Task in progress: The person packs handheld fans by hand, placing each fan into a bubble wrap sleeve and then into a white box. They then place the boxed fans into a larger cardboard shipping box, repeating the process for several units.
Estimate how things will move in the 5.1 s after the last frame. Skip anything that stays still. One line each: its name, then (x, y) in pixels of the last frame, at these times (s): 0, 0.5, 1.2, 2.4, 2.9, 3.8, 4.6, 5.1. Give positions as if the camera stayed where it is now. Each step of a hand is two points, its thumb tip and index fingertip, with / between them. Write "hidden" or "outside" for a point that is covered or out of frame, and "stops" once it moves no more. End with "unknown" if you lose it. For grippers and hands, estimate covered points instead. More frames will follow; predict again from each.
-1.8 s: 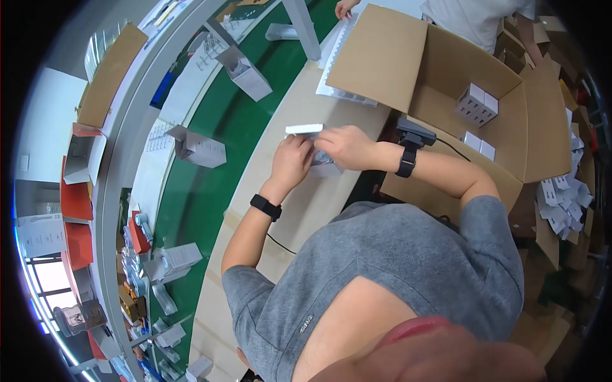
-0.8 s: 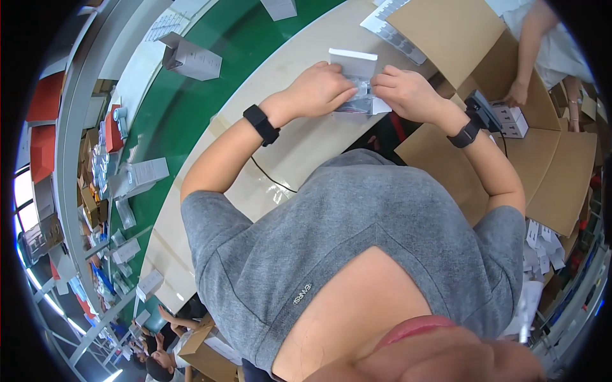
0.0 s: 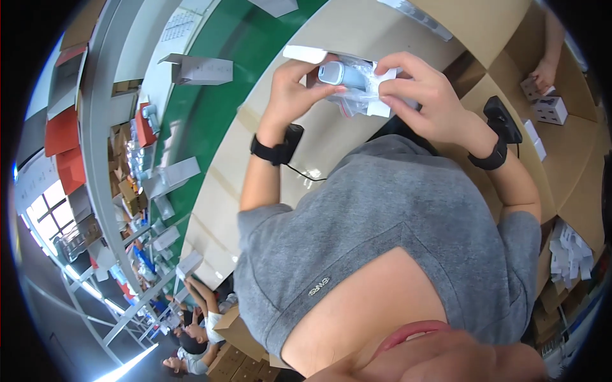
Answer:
white product box: (361, 88) (322, 42) (243, 30) (226, 51) stops
white product box: hidden hidden hidden (544, 43) (417, 89) (393, 37) (361, 16) (364, 10)
blue fan in bubble wrap: (344, 76) (319, 33) (221, 26) (204, 49) stops
left hand: (346, 89)/(339, 61) (313, 60)/(269, 30) (241, 26)/(219, 44) (537, 98)/(547, 38) (423, 108)/(422, 48) (381, 61)/(387, 25) (346, 9)/(346, 20) (347, 4)/(345, 2)
right hand: (394, 102)/(393, 94) (351, 78)/(343, 16) (572, 75)/(575, 73) unknown

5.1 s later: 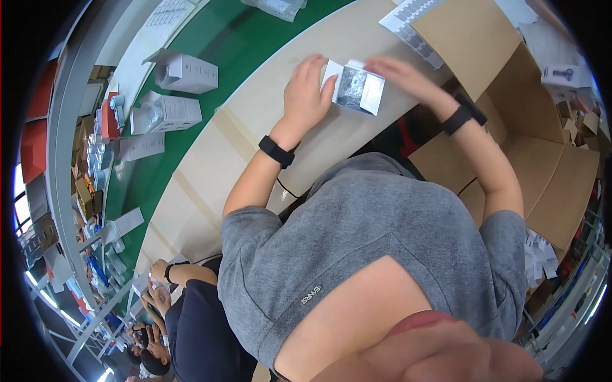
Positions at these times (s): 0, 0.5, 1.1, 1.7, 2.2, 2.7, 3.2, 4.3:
white product box: (356, 89) (361, 77) (383, 65) (407, 55) (408, 49) (432, 44) (398, 16) (397, 19)
blue fan in bubble wrap: (352, 88) (356, 84) (374, 78) (396, 68) (396, 63) (387, 42) (382, 19) outside
left hand: (336, 77)/(334, 71) (349, 90)/(355, 72) (374, 79)/(379, 68) (394, 78)/(401, 72) (400, 64)/(401, 52) (404, 51)/(404, 23) (414, 21)/outside (406, 24)/outside
right hand: (378, 70)/(368, 63) (381, 100)/(369, 90) (397, 76)/(390, 67) (430, 69)/(427, 63) (431, 67)/(428, 60) (456, 52)/(455, 43) (415, 58)/(408, 5) (401, 3)/outside

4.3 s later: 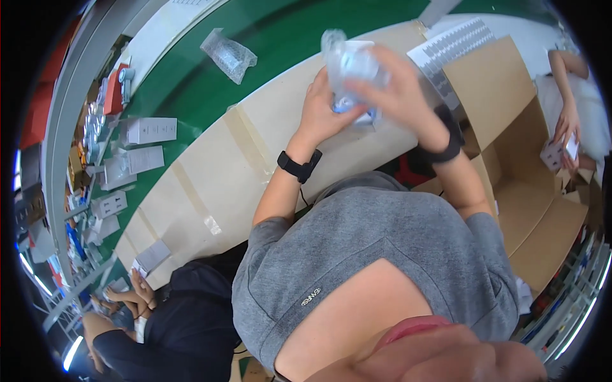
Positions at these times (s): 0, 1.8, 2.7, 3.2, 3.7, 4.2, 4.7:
blue fan in bubble wrap: (352, 71) (317, 31) stops
white product box: hidden hidden hidden (530, 170) (467, 137) (514, 117) (500, 109)
large cardboard shipping box: (516, 167) (516, 167) (530, 163) (515, 176) (536, 141) stops
left hand: (365, 108)/(345, 65) (516, 182)/(531, 156) (479, 201)/(470, 201) (480, 214)/(478, 211) (475, 173)/(476, 164) (516, 141)/(529, 123) (497, 126)/(501, 86)
right hand: (349, 94)/(351, 65) (549, 335)/(552, 338) (535, 311)/(534, 312) (543, 195)/(537, 186) (464, 143)/(470, 122) (512, 123)/(526, 105) (526, 122)/(528, 94)

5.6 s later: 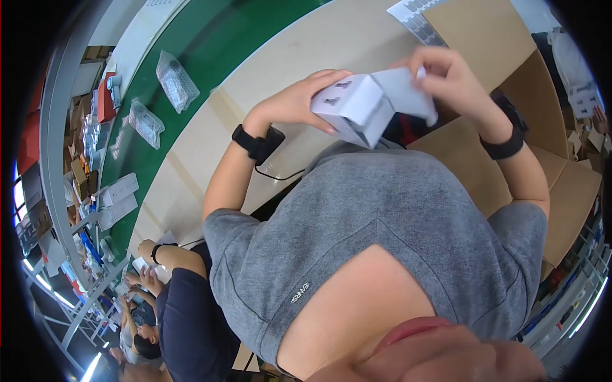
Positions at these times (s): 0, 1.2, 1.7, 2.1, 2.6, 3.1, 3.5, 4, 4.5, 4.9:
white product box: (356, 108) (322, 66) (324, 59) (339, 54) (342, 52) (341, 38) (375, 15) (371, 12) outside outside
blue fan in bubble wrap: hidden (323, 66) (329, 64) (340, 58) (347, 58) (347, 47) (373, 16) (361, 15) outside outside
left hand: (340, 132)/(353, 75) (302, 61)/(298, 57) (327, 73)/(324, 61) (338, 72)/(331, 68) (335, 56)/(332, 56) (341, 59)/(341, 45) (354, 33)/(341, 10) (360, 30)/(335, 11) (338, 34)/(330, 24) (418, 51)/(416, 43)
right hand: (410, 98)/(399, 77) (364, 96)/(356, 83) (344, 67)/(334, 58) (355, 71)/(345, 66) (359, 64)/(353, 60) (361, 63)/(362, 58) (404, 38)/(407, 31) (379, 47)/outside outside outside

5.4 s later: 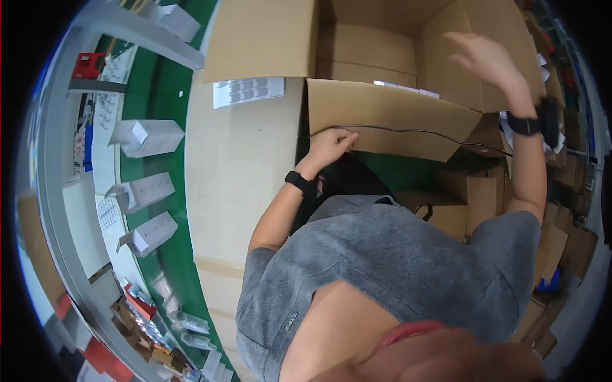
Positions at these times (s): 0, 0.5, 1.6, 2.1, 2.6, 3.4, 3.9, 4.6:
white product box: (384, 84) (378, 96) (288, 126) (274, 177) (263, 145) (202, 111) (205, 117) (201, 97)
blue fan in bubble wrap: hidden hidden hidden hidden hidden hidden (190, 116) (189, 90)
left hand: (359, 143)/(355, 143) (362, 167)/(356, 159) (324, 136)/(268, 81) (295, 168)/(271, 129) (285, 154)/(275, 116) (215, 120)/(207, 127) (198, 132)/(206, 136) (217, 109)/(209, 107)
right hand: (450, 59)/(439, 36) (384, 111)/(372, 90) (340, 98)/(293, 71) (301, 149)/(272, 139) (278, 128)/(270, 124) (195, 87)/(201, 94) (239, 108)/(224, 109) (231, 94)/(225, 91)

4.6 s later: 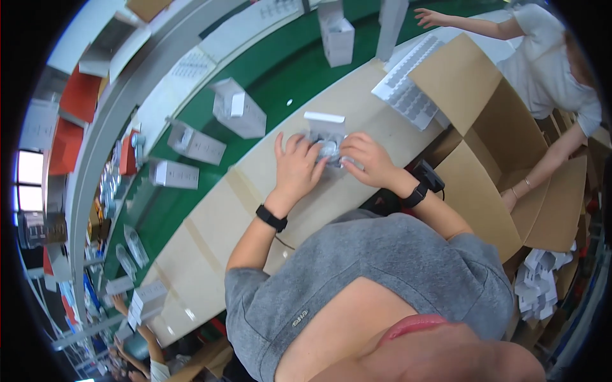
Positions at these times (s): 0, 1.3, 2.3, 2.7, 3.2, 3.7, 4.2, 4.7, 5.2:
white product box: (327, 143) (341, 132) (269, 68) (273, 79) stops
white product box: hidden hidden hidden hidden (501, 185) (481, 177) (531, 145) (496, 147) (436, 146)
blue fan in bubble wrap: (328, 149) (336, 126) (269, 57) (276, 56) (276, 56) hidden hidden hidden hidden
left hand: (327, 159)/(324, 149) (328, 157)/(320, 131) (296, 154)/(293, 143) (363, 163)/(363, 154) (464, 163)/(462, 160) (467, 164)/(462, 167) (475, 158)/(478, 144) (491, 169)/(479, 115) (429, 146)/(432, 122)
right hand: (348, 162)/(347, 154) (360, 169)/(353, 145) (272, 87)/(282, 56) (348, 123)/(335, 123) (529, 179)/(528, 176) (480, 167)/(483, 161) (526, 161)/(525, 144) (512, 157)/(504, 125) (471, 140)/(448, 127)

